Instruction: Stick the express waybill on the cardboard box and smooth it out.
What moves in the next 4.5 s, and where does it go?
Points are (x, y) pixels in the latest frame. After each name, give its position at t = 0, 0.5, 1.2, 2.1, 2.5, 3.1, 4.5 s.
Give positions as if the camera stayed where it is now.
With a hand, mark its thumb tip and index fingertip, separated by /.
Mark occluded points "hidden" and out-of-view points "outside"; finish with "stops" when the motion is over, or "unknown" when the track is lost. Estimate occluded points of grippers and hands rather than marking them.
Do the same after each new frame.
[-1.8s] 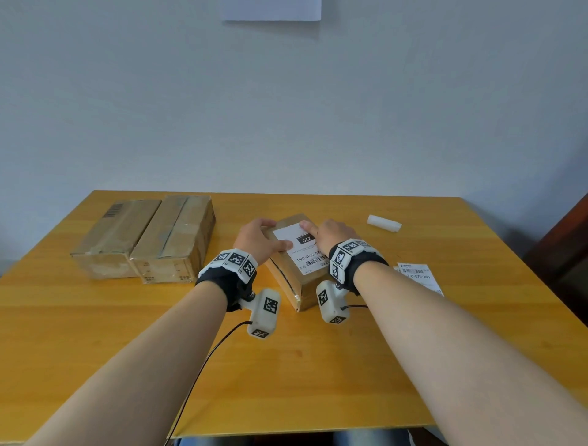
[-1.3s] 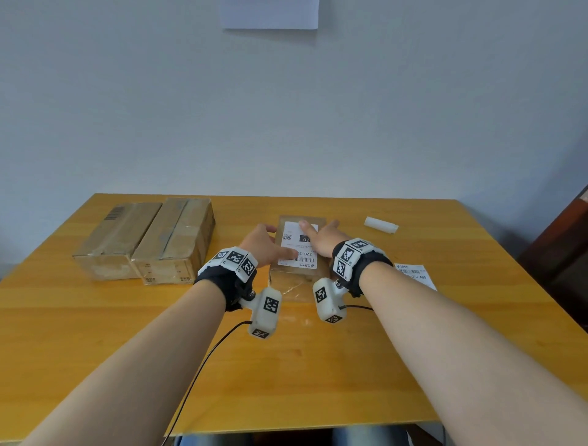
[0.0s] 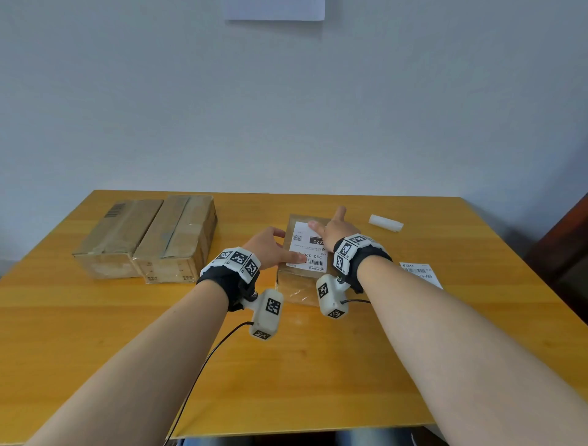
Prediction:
left hand: (304, 258)/(285, 236) (302, 260)/(285, 237) (303, 261)/(288, 239) (302, 262)/(287, 244) (306, 256)/(276, 233) (287, 233)/(282, 221) (279, 235)/(283, 223)
right hand: (313, 221)/(342, 209) (308, 217)/(348, 209) (287, 227)/(324, 213) (305, 214)/(326, 220) (299, 207)/(313, 220) (334, 195)/(315, 211) (295, 237)/(299, 248)

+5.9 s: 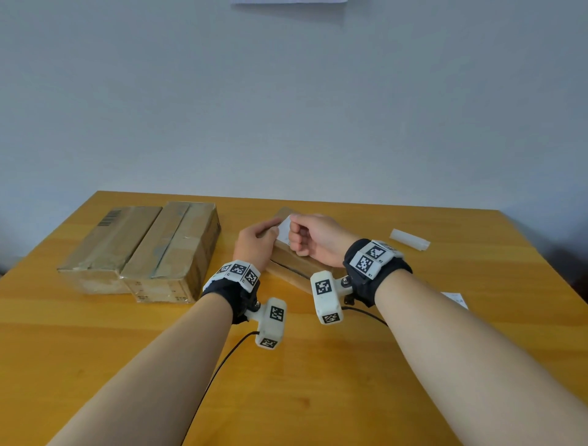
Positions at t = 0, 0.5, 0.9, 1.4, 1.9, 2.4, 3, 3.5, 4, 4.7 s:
small cardboard box with waybill: (300, 257) (303, 255) (311, 259) (313, 258) (315, 261) stops
left hand: (273, 227)/(280, 216) (277, 229)/(282, 218) (293, 244)/(280, 238) (292, 233)/(280, 225) (294, 240)/(281, 232) (296, 244)/(282, 242) (294, 244)/(282, 240) (297, 244)/(283, 242) (290, 244)/(282, 241) (302, 257)/(289, 272)
right hand: (293, 218)/(298, 230) (311, 198)/(313, 211) (323, 209)/(324, 220) (306, 218)/(311, 229) (313, 213)/(322, 223) (310, 219)/(315, 227) (291, 236)/(303, 244) (315, 215)/(319, 223) (288, 231)/(297, 238) (336, 208)/(337, 217)

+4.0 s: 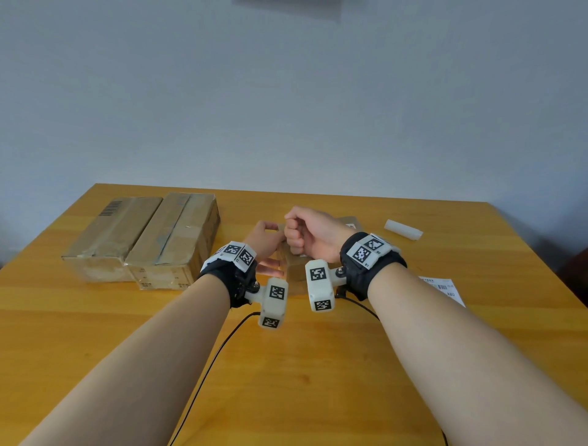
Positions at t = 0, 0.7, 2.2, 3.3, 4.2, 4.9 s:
small cardboard box with waybill: (318, 256) (315, 252) (326, 261) (321, 250) (305, 244) (312, 240)
left hand: (290, 232)/(281, 230) (301, 244)/(288, 259) (318, 257)/(303, 269) (300, 240)/(283, 240) (280, 226)/(267, 224) (281, 227)/(279, 223)
right hand: (288, 219)/(297, 225) (334, 197)/(334, 205) (343, 174)/(312, 186) (334, 179)/(303, 193) (333, 159)/(306, 171) (297, 171)/(270, 188)

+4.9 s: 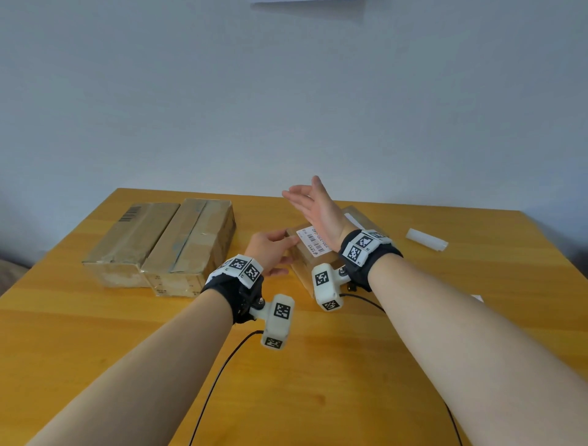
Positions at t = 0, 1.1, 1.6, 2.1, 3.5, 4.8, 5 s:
small cardboard box with waybill: (329, 250) (330, 254) (336, 257) (338, 263) (330, 265) (347, 279) (358, 264)
left hand: (297, 236)/(296, 231) (298, 228)/(299, 219) (297, 228)/(298, 221) (310, 240)/(305, 226) (314, 246)/(310, 244) (327, 247)/(327, 252) (340, 231)/(335, 229)
right hand: (315, 179)/(287, 195) (328, 176)/(299, 190) (315, 180)/(281, 195) (351, 171)/(314, 184) (359, 187)/(329, 197) (372, 212)/(370, 236) (383, 204)/(374, 233)

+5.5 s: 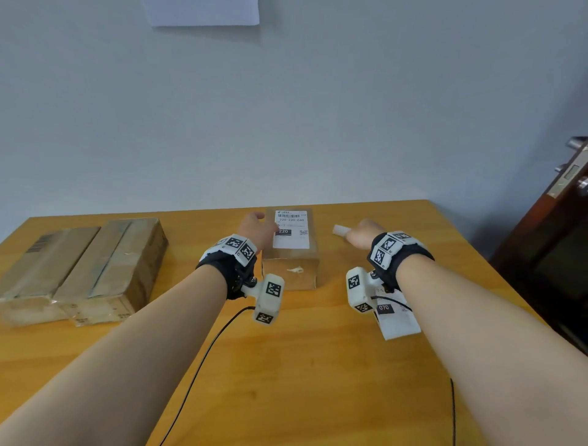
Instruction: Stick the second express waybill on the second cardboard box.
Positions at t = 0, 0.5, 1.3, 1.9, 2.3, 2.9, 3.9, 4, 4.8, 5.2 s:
small cardboard box with waybill: (291, 246) (305, 250) (294, 251) (291, 253) stops
cardboard box with grey tape seam: (112, 269) (112, 269) (112, 269) (112, 269) (101, 265) (140, 256) (269, 274) stops
white waybill marked 070: (395, 313) (389, 304) (364, 253) (320, 217) (278, 239) (271, 242) (299, 230) (292, 227) (259, 218) (257, 224)
left hand: (275, 222)/(263, 214) (286, 238)/(271, 230) (280, 238)/(269, 231) (260, 222)/(261, 212) (163, 244)/(132, 230) (169, 268)/(135, 259) (275, 267)/(257, 247) (262, 226)/(260, 223) (261, 201)/(260, 197) (263, 202)/(264, 197)
right hand: (347, 237)/(354, 239) (377, 288)/(386, 282) (355, 233)/(363, 238) (324, 189)/(324, 203) (280, 210)/(283, 224) (277, 214)/(279, 225) (308, 202)/(309, 214) (302, 197)/(297, 206) (261, 192)/(263, 192) (263, 193)/(266, 192)

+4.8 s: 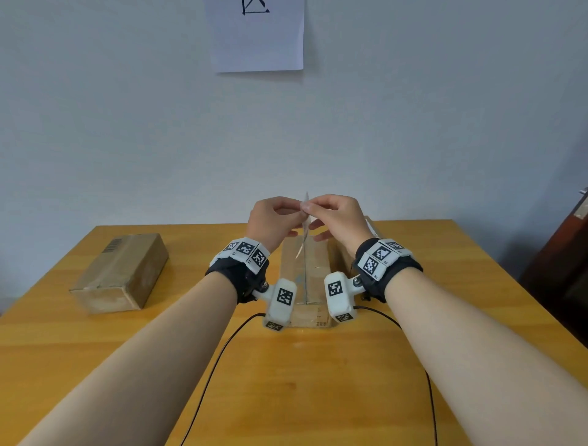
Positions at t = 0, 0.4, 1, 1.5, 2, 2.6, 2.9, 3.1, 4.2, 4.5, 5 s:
white waybill marked 070: (305, 226) (304, 231) (304, 231) (306, 228) (306, 229) (302, 226) (302, 222) (304, 214) (300, 223) (299, 225) (294, 222)
left hand: (304, 213)/(303, 210) (307, 214)/(307, 209) (304, 212)/(307, 209) (300, 212)/(304, 209) (299, 211)/(305, 210) (294, 204)/(298, 210) (295, 199)/(296, 208) (295, 194)/(298, 203) (297, 199)/(300, 205) (297, 192)/(303, 204) (294, 198)/(299, 205)
right hand: (305, 205)/(306, 205) (308, 206)/(309, 205) (308, 204)/(307, 205) (307, 205)/(304, 205) (307, 205)/(306, 205) (304, 205)/(302, 205) (304, 203)/(300, 203) (305, 197)/(303, 197) (309, 197)/(306, 199) stops

